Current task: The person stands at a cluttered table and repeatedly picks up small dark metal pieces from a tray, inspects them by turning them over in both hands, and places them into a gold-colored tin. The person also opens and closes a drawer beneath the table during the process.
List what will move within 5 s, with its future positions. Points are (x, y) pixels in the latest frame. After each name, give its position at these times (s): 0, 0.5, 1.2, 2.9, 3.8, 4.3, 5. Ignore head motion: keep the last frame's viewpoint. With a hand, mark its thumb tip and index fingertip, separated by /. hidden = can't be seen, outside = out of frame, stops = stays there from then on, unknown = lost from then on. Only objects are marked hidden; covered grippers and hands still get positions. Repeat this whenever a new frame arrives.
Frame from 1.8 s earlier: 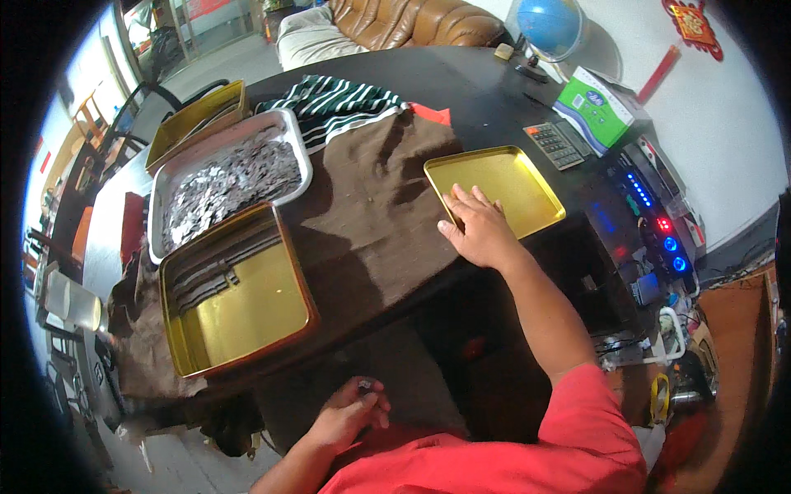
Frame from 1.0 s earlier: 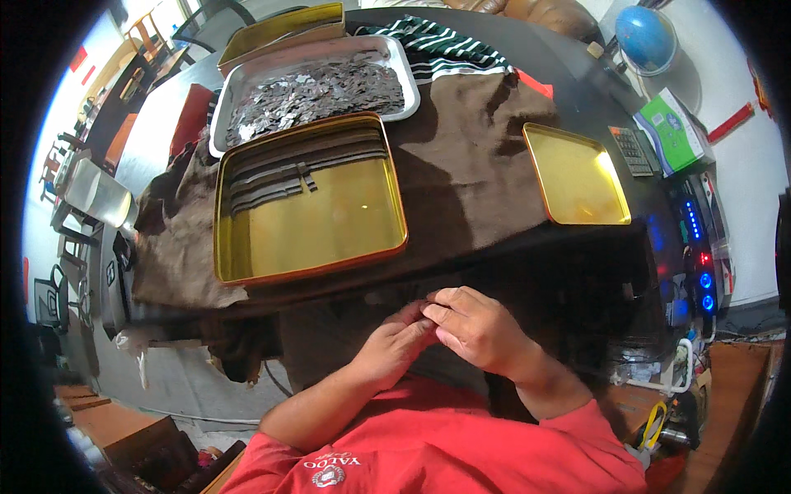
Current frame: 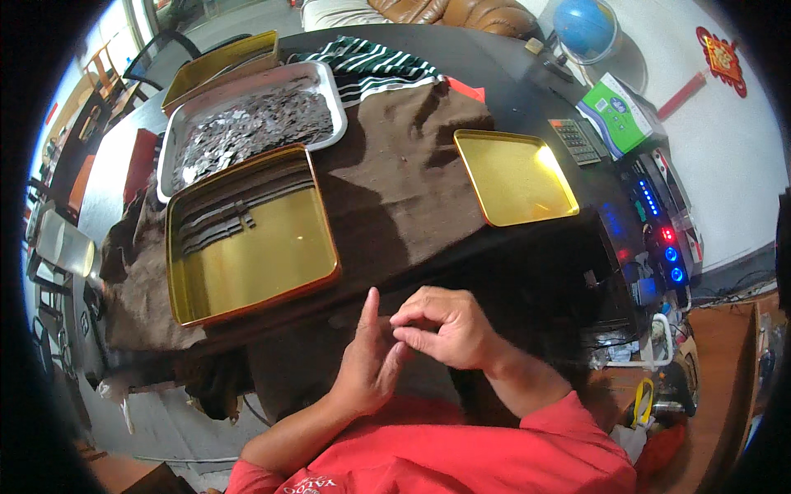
small stack of dark metal pieces: (434, 225) (473, 146) (464, 147) hidden hidden (461, 146) (461, 146)
small stack of dark metal pieces: (248, 220) (248, 220) (248, 220) (250, 205) (320, 346) (389, 380) (391, 375)
left hand: (396, 349)/(370, 291) (367, 357)/(349, 315) (363, 366)/(356, 337) (346, 391)/(344, 366) (307, 366)/(338, 323) (391, 391)/(410, 373) (389, 389)/(383, 327)
right hand: (403, 328)/(401, 318) (463, 137)/(461, 135) (461, 135)/(459, 137) (259, 210)/(262, 190) (330, 351)/(330, 337) (387, 392)/(382, 368) (394, 386)/(389, 367)

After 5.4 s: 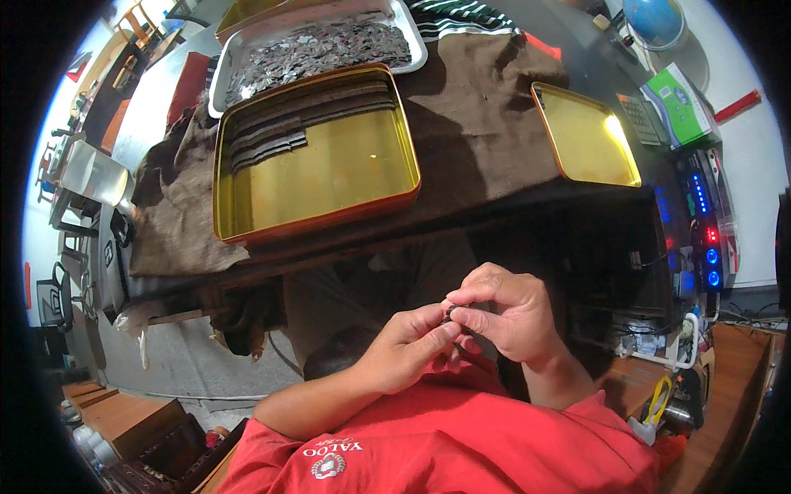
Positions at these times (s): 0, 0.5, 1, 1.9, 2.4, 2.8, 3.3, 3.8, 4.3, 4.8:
small stack of dark metal pieces: (450, 312) (445, 302) (450, 300) (447, 296) (434, 305) (445, 316) (436, 365) (433, 364) (443, 371) (464, 360)
left hand: (455, 323)/(472, 319) (439, 314)/(460, 336) (448, 319)/(463, 340) (441, 309)/(457, 332) (441, 313)/(459, 322) (450, 326)/(471, 332) (435, 377)/(445, 365) (429, 355)/(444, 350) (437, 360)/(450, 363) (465, 368)/(479, 354)
right hand: (456, 314)/(450, 297) (461, 291)/(442, 281) (450, 305)/(444, 291) (462, 307)/(455, 274) (441, 321)/(431, 284) (452, 340)/(441, 299) (434, 393)/(424, 352) (427, 378)/(425, 339) (433, 378)/(450, 347) (456, 379)/(455, 350)

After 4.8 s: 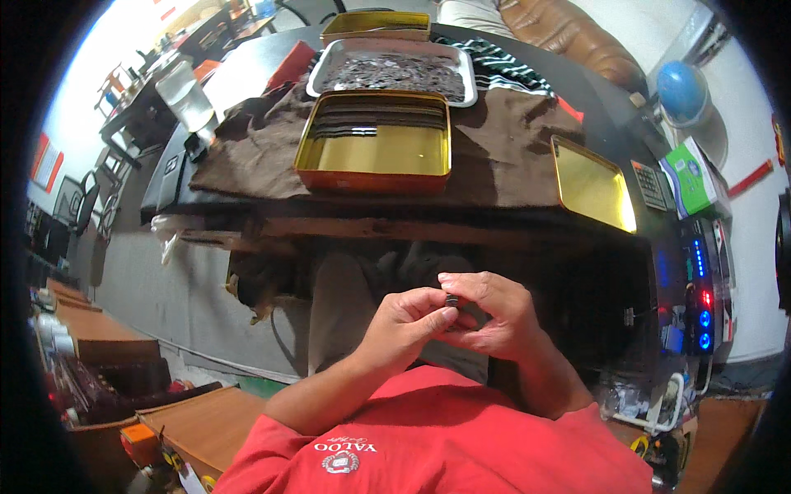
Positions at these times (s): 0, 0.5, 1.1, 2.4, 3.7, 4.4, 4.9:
small stack of dark metal pieces: (452, 305) (416, 343) (455, 363) (426, 372) (409, 376) (422, 381) (423, 382)
wooden drawer full of papers: (377, 231) (377, 231) (389, 241) (385, 276) stops
left hand: (452, 310)/(465, 306) (403, 341)/(420, 328) (334, 253)/(344, 245) (413, 367)/(433, 363) (408, 382)/(418, 374) (417, 388)/(417, 369) (418, 388)/(428, 402)
right hand: (441, 329)/(447, 286) (404, 366)/(418, 330) (434, 374)/(462, 341) (418, 388)/(429, 354) (399, 399)/(407, 362) (416, 394)/(420, 379) (438, 372)/(425, 366)

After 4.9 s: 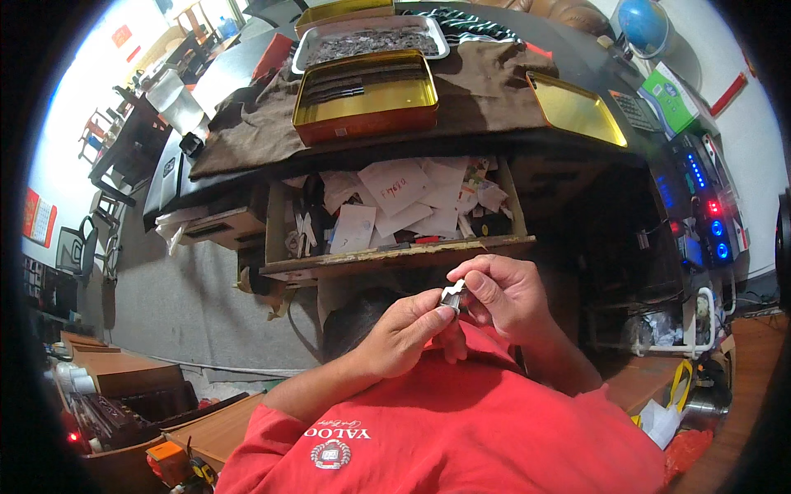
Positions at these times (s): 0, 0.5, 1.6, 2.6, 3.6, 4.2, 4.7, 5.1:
small stack of dark metal pieces: (452, 296) (449, 301) (441, 283) (436, 287) (445, 303) (444, 303) (455, 276) (464, 251)
left hand: (448, 304)/(463, 322) (448, 305)/(455, 319) (437, 293)/(436, 281) (441, 303)/(456, 282) (439, 305)/(466, 299) (436, 307)/(466, 299) (434, 316)/(435, 307) (449, 259)/(451, 226)
right hand: (466, 278)/(452, 279) (460, 285)/(459, 285) (444, 301)/(455, 289) (452, 300)/(452, 255) (446, 327)/(440, 280) (444, 328)/(440, 281) (444, 305)/(441, 288) (458, 261)/(471, 249)

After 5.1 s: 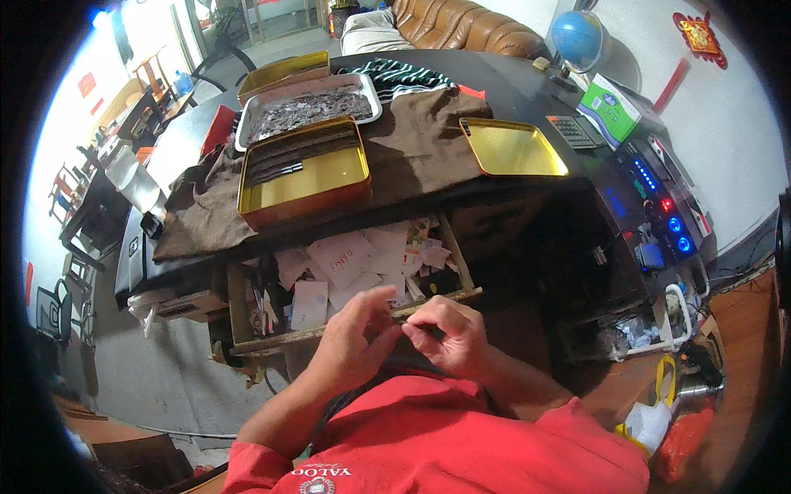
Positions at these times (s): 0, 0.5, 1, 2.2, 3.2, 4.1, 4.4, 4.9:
small stack of dark metal pieces: (408, 322) (391, 250) (409, 247) hidden (472, 137) (470, 127) stops
left hand: (395, 330)/(393, 299) (393, 250)/(410, 250) (415, 249)/(426, 252) (432, 239)/(443, 235) (408, 257)/(413, 255) (435, 245)/(441, 248) (445, 247)/(449, 249) (447, 251)/(455, 249)
right hand: (404, 331)/(413, 320) (409, 273)/(415, 254) (412, 247)/(406, 227) (446, 192)/(442, 187) (467, 129)/(468, 126) (306, 162)/(309, 154) stops

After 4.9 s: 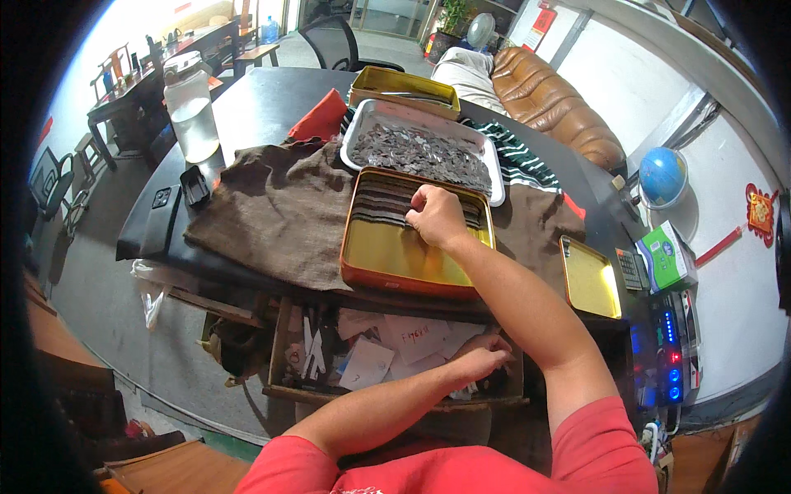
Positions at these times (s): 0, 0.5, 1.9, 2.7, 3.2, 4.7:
small stack of dark metal pieces: (409, 217) (411, 216) (491, 267) (475, 397) (463, 396) (460, 401)
left hand: (507, 356)/(511, 354) (513, 356)/(509, 354) (500, 329)/(511, 326) (445, 386)/(469, 387) (452, 386)/(469, 386) (450, 400)/(465, 390)
right hand: (410, 214)/(416, 207) (411, 215)/(417, 207) (485, 273)/(494, 259) (472, 415)/(475, 377) (460, 414)/(463, 376) (452, 417)/(456, 385)

